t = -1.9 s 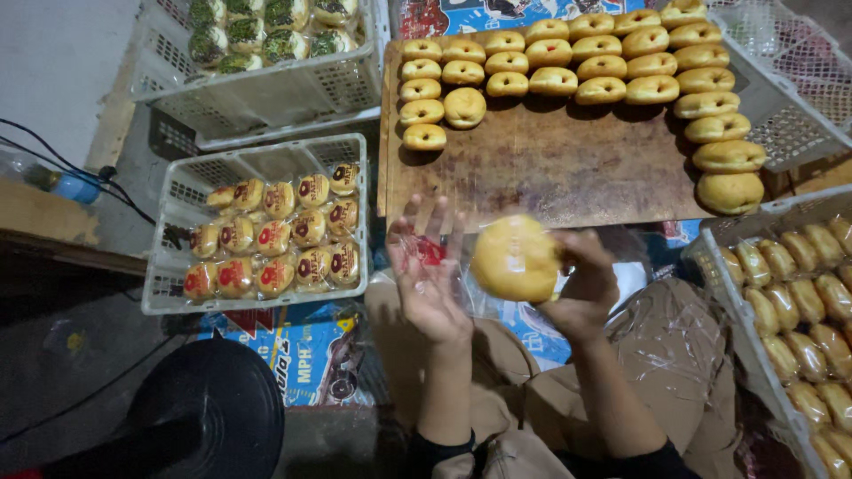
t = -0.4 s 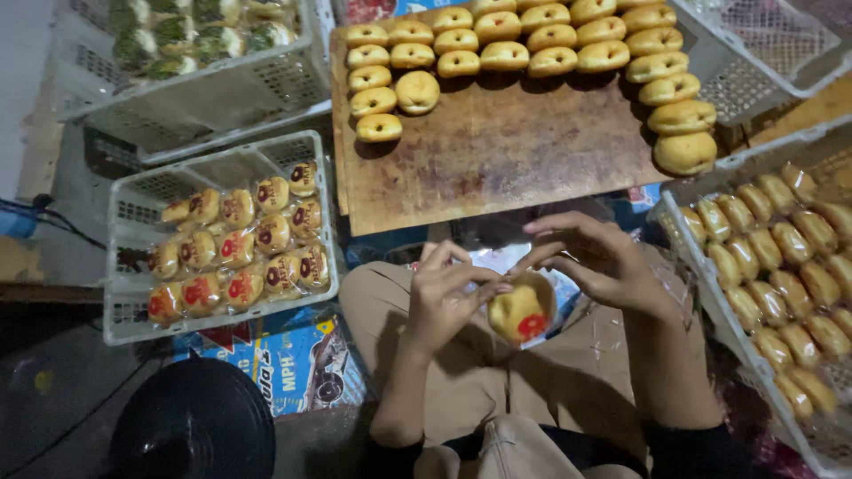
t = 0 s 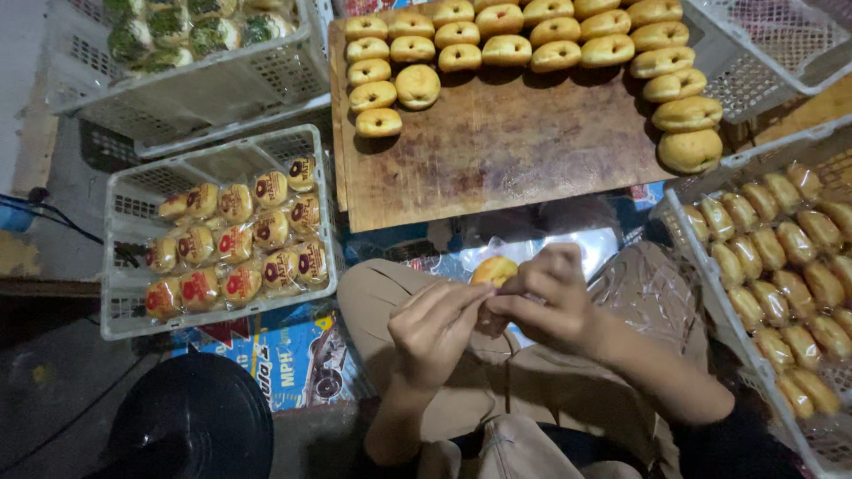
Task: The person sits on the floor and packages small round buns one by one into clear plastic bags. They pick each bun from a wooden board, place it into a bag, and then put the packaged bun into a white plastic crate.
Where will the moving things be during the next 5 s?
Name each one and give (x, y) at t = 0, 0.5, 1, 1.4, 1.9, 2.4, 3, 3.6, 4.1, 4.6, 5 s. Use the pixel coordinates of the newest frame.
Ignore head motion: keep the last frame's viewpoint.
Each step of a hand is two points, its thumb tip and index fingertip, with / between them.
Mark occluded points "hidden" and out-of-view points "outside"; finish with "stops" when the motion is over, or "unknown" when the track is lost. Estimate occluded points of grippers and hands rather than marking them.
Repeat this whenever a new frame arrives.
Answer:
round golden bun: (494, 275) (432, 282) (428, 262) stops
clear plastic bag with red logo: (494, 282) (429, 279) (428, 262) stops
plump round golden bun: (378, 122) (378, 122) (378, 122) (378, 122) (378, 122) (425, 225) (407, 238) (435, 262) (437, 258) (422, 253) (405, 188)
clear plastic bag with maroon logo: hidden hidden hidden (491, 266) (331, 253) (359, 232) (372, 224) (387, 255) (391, 261) (387, 219) hidden
left hand: (488, 295)/(480, 287) (401, 251)/(400, 252) (410, 267)/(399, 278) (508, 260)/(498, 252) (304, 246)/(316, 238) (309, 245)/(335, 219) (363, 242)/(366, 185) (390, 285)/(323, 198) (395, 288)/(336, 221) (388, 237)/(390, 201) (389, 211)/(395, 178)
right hand: (499, 320)/(496, 305) (463, 263)/(462, 255) (490, 247)/(503, 242) (518, 280)/(511, 273) (380, 186)/(393, 186) (426, 246)/(442, 203) (423, 266)/(429, 184) (454, 295)/(453, 234) (480, 293)/(467, 256) (495, 299)/(497, 242) (451, 262)/(430, 240)

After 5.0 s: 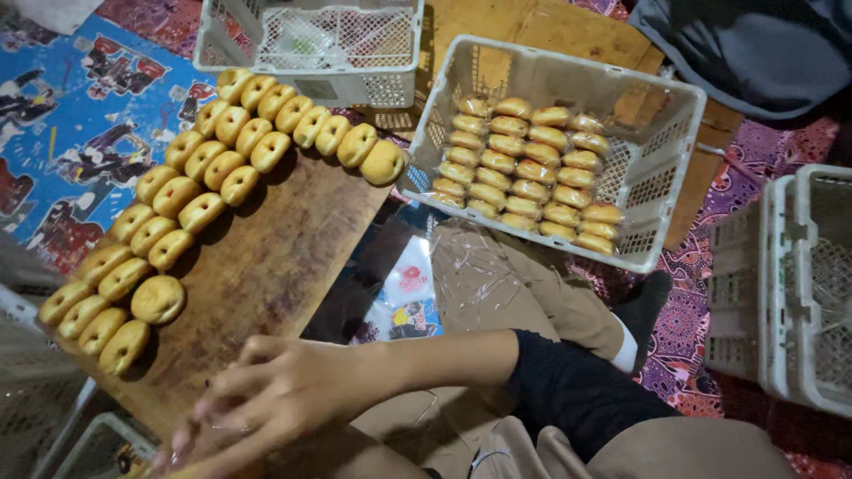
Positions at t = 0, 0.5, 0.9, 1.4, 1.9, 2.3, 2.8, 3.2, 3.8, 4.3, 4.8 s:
plump round golden bun: (217, 389) (135, 351) stops
clear plastic bag with maroon logo: hidden hidden hidden hidden hidden (280, 468) outside (299, 469) (296, 404) stops
small round golden bun: (124, 347) hidden hidden hidden hidden (282, 467) outside (303, 468) (296, 404) stops
clear plastic bag with maroon logo: hidden hidden hidden hidden hidden hidden (309, 358) (309, 358) (309, 358) (326, 353) (325, 340)
left hand: (182, 452)/(165, 420) (303, 413)/(299, 391) (326, 407)/(316, 399) (322, 407)/(313, 396) (320, 391)/(312, 381) (285, 435)/(278, 426) outside outside (313, 403)/(305, 416) (358, 337)/(346, 335) (337, 325)/(320, 305)
right hand: (257, 444)/(208, 460) (316, 416)/(254, 410) (342, 390)/(295, 388) (327, 440)/(317, 435) (379, 345)/(343, 347) (286, 417)/(300, 415) outside/(320, 477) (335, 436)/(355, 441) (345, 310)/(333, 293) (388, 335)/(375, 332) (423, 350)/(387, 330)

